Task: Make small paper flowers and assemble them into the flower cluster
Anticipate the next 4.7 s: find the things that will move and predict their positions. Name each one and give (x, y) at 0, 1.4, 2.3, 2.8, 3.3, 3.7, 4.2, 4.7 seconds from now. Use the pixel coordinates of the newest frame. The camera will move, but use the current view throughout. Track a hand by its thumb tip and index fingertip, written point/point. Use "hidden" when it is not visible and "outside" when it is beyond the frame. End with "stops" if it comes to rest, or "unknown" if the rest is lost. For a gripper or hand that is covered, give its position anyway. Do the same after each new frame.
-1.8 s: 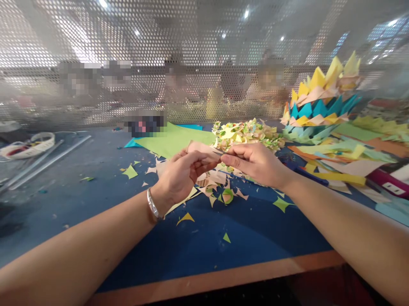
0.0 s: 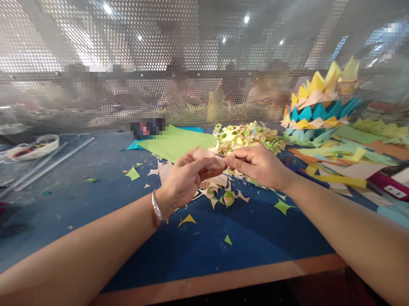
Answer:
pale pink paper piece: (210, 156) (214, 161) (221, 170) (223, 172) (226, 171) (227, 173) (229, 174) (230, 176)
left hand: (220, 160)/(212, 165) (219, 160)/(219, 164) (219, 160)/(212, 168) (221, 163)/(213, 170) (220, 160)/(214, 166) (221, 163)/(217, 169) stops
right hand: (223, 160)/(237, 172) (223, 161)/(242, 173) (224, 163)/(247, 170) stops

